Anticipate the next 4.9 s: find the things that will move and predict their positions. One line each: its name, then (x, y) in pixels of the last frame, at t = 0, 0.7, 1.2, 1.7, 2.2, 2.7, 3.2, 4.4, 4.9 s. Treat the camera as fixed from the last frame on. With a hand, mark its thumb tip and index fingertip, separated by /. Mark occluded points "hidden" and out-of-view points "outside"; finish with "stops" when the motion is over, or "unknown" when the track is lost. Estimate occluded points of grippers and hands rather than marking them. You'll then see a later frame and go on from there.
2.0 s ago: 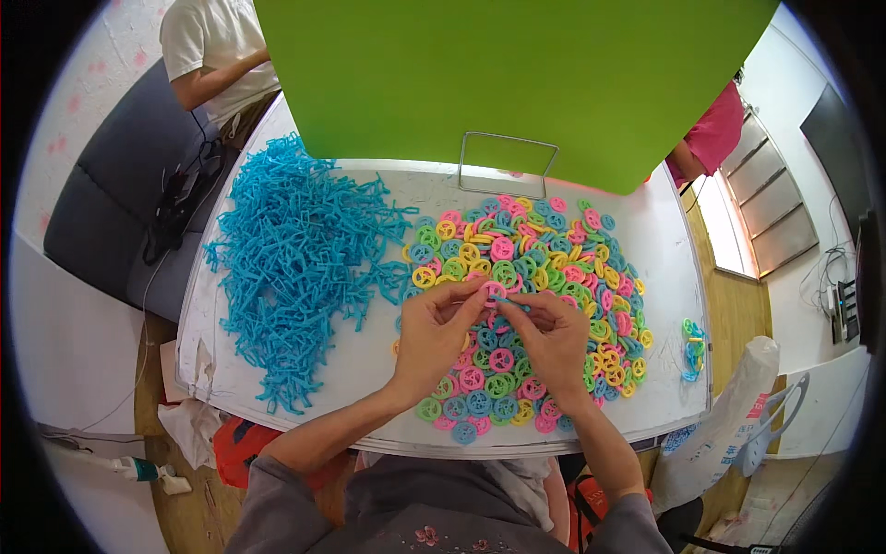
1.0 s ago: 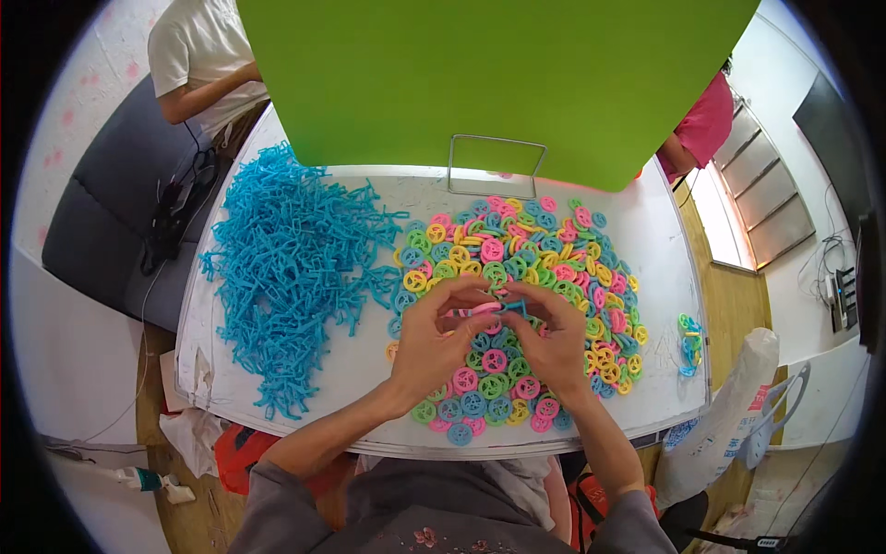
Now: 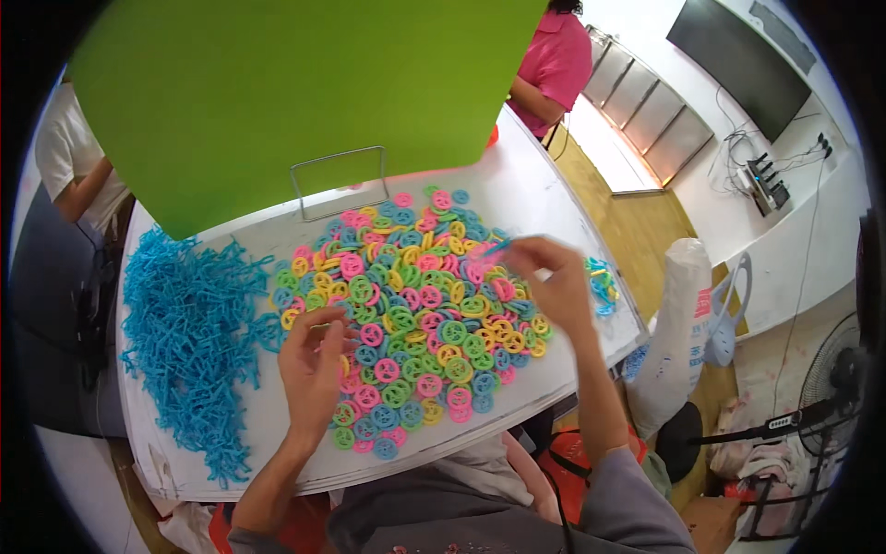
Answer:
blue plastic toy bike frame: (497, 248) (575, 232) (443, 236) (391, 292) (375, 305) (385, 293) (379, 299) stops
pink plastic wheel: (480, 259) (558, 216) (423, 227) (375, 274) (379, 298) (385, 323) (386, 326) (384, 334) (387, 335)
pink plastic wheel: hidden hidden (348, 264) (356, 306) (343, 306) (349, 302) (351, 305) (351, 310) (351, 313)
left hand: (342, 328)/(343, 312) (321, 291)/(313, 267) (360, 276)/(357, 262) (371, 312)/(369, 295) (354, 304)/(364, 294) (354, 303)/(363, 291) (355, 309)/(358, 286) (354, 318)/(353, 299) (356, 320)/(353, 301)
right hand: (511, 263)/(510, 250) (578, 224)/(570, 222) (443, 242)/(436, 206) (405, 301)/(391, 265) (386, 313)/(384, 296) (389, 294)/(382, 303) (388, 298)/(382, 306) (393, 294)/(385, 313) (394, 293)/(391, 318)

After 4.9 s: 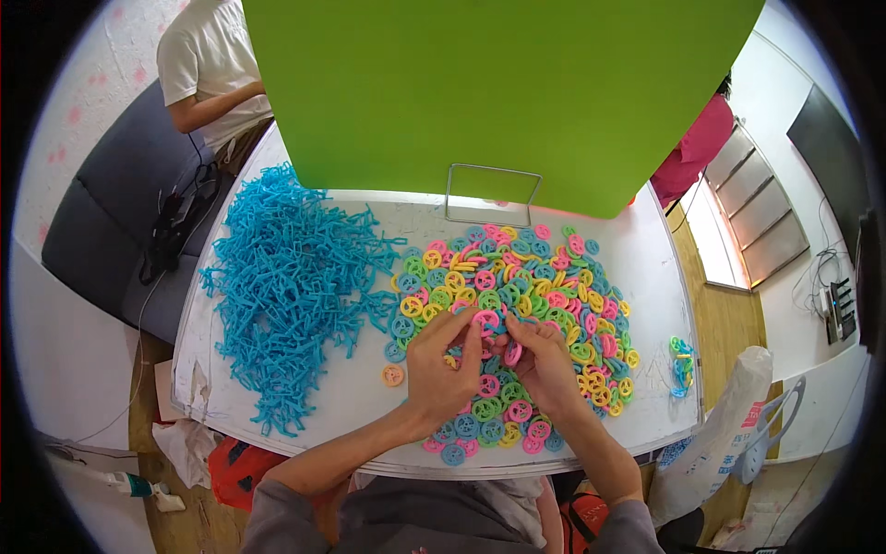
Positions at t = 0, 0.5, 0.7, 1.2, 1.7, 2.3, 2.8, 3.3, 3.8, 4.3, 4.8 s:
blue plastic toy bike frame: (512, 323) (511, 320) (510, 324) (490, 331) (694, 333) (685, 337) stops
pink plastic wheel: (512, 353) (514, 344) (515, 341) (517, 332) (619, 342) (695, 347) stops
pink plastic wheel: (486, 323) (480, 321) (477, 322) (457, 327) (681, 333) stops
blue plastic toy bike frame: hidden hidden hidden hidden hidden hidden (470, 324) (485, 305) (503, 323) (533, 304) (559, 284)
left hand: (476, 329)/(478, 311) (485, 332)/(489, 302) (485, 332)/(487, 305) (464, 334)/(467, 314) (450, 399)/(463, 384) (350, 337)/(351, 321) (436, 315)/(432, 300) (464, 307)/(473, 289) (478, 312)/(485, 301) (509, 319)/(507, 308) (475, 298)/(474, 283)
right hand: (516, 315)/(506, 337) (509, 323)/(502, 320) (508, 329)/(506, 309) (503, 338)/(510, 323) (699, 329)/(696, 329) (608, 305)/(610, 291) (485, 340)/(480, 302) (498, 315)/(495, 303) (511, 328)/(510, 302) (526, 306)/(531, 300) (554, 289)/(552, 277)

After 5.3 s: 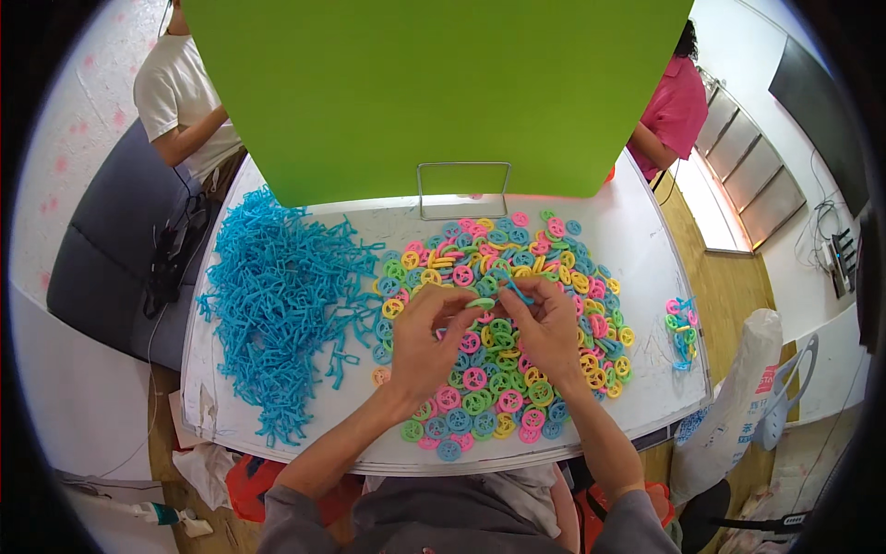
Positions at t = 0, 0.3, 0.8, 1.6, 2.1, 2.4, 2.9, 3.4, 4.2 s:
blue plastic toy bike frame: (514, 288) (506, 298) (508, 293) (493, 301) (495, 307) (488, 309) (486, 311) stops
right hand: (507, 293)/(504, 283) (493, 303)/(492, 297) (500, 296)/(494, 290) (494, 299)/(487, 297) (481, 317)/(494, 285) (478, 319)/(486, 295) (480, 320)/(485, 297) (484, 324)/(491, 311) (483, 325)/(486, 319)

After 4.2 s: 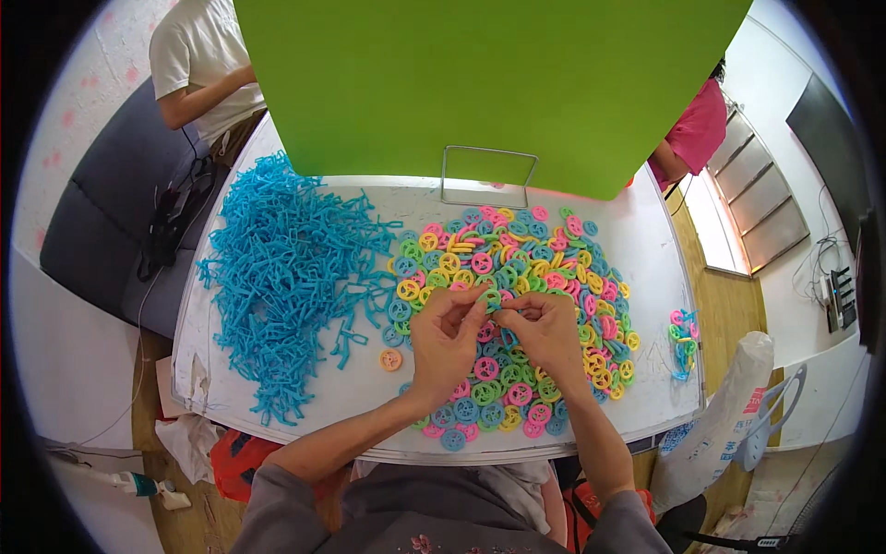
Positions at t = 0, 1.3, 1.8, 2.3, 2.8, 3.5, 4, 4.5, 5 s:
blue plastic toy bike frame: (501, 306) (530, 304) (503, 322) (528, 287) (514, 290) (510, 303) (501, 308) stops
green plastic wheel: hidden hidden hidden hidden (478, 280) (484, 289) (474, 299) stops
left hand: (482, 305)/(482, 286) (488, 314)/(490, 294) (490, 301)/(495, 283) (466, 276)/(468, 257) (477, 287)/(484, 271) (475, 292)/(487, 280) (469, 299)/(476, 293) stops
right hand: (499, 315)/(501, 309) (524, 315)/(540, 278) (519, 323)/(512, 299) (525, 298)/(533, 283) (520, 306)/(526, 288) (505, 313)/(508, 299) (500, 316)/(504, 305) stops

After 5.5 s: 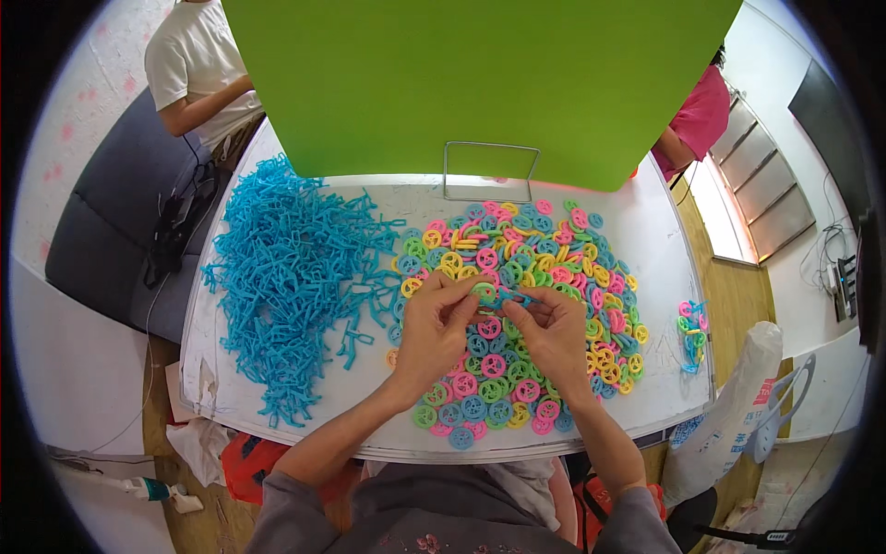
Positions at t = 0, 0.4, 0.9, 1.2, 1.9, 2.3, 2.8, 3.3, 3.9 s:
blue plastic toy bike frame: (511, 296) (512, 297) (513, 296) (509, 300) (514, 300) (519, 296) (502, 289) (598, 275) (685, 302)
green plastic wheel: hidden (510, 332) (510, 332) (509, 337) (510, 339) (514, 330) (519, 293) (629, 304) (689, 310)
green plastic wheel: (485, 294) (485, 297) (489, 296) (488, 300) (493, 301) (494, 295) (466, 292) (571, 276) (670, 301)
left hand: (476, 297)/(488, 279) (476, 301)/(486, 285) (479, 305)/(483, 284) (481, 310)/(484, 287) (488, 316)/(487, 293) (489, 312)/(487, 282) (480, 303)/(476, 280) (481, 295)/(487, 267) (442, 276)/(445, 252)
right hand: (508, 306)/(509, 293) (511, 301)/(505, 296) (512, 298)/(500, 296) (512, 300)/(497, 301) (513, 303)/(498, 302) (517, 300)/(507, 298) (519, 311)/(523, 283) (611, 288)/(613, 271) (696, 297)/(695, 294)

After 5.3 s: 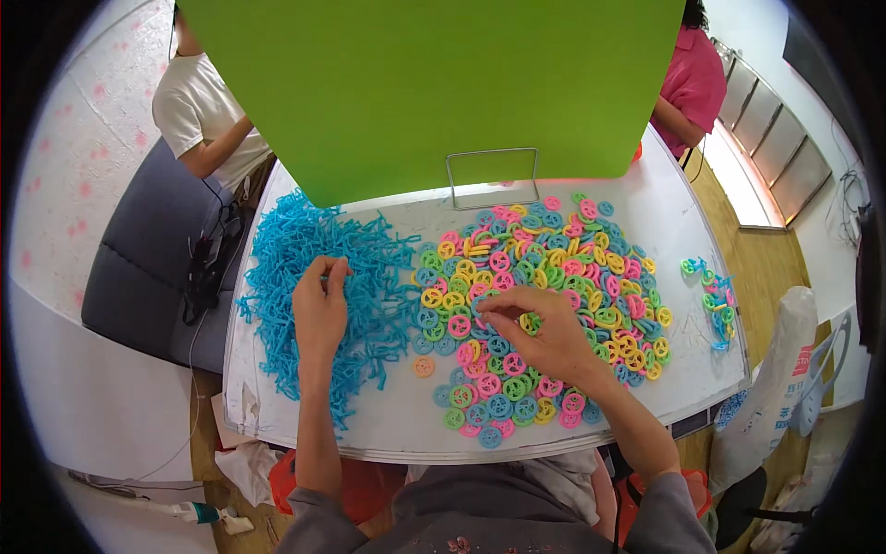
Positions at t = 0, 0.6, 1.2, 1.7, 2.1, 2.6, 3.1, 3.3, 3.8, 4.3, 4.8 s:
blue plastic toy bike frame: (334, 273) (452, 322) (532, 272) (526, 285) (520, 284) (515, 288) (513, 300) (513, 299) (508, 302) (509, 299) (505, 310)
light blue plastic wheel: hidden hidden hidden (497, 303) (492, 298) (490, 298) (490, 296) (493, 296) (490, 299) (491, 298) (481, 294)
left hand: (341, 263)/(345, 270) (433, 289)/(445, 295) (480, 309)/(475, 291) (493, 306)/(489, 292) (487, 303)/(485, 290) (485, 302)/(484, 292) (481, 299)/(485, 285) (481, 301)/(485, 284) (479, 306)/(481, 292) (478, 302)/(482, 289) (481, 299)/(477, 279)
right hand: (493, 319)/(484, 306) (457, 337)/(450, 300) (526, 283)/(519, 271) (518, 298)/(510, 284) (518, 298)/(510, 287) (511, 298)/(503, 295) (508, 308)/(510, 290) (510, 305)/(511, 295) (504, 307)/(508, 304) (512, 302)/(508, 291) (516, 312)/(504, 283)

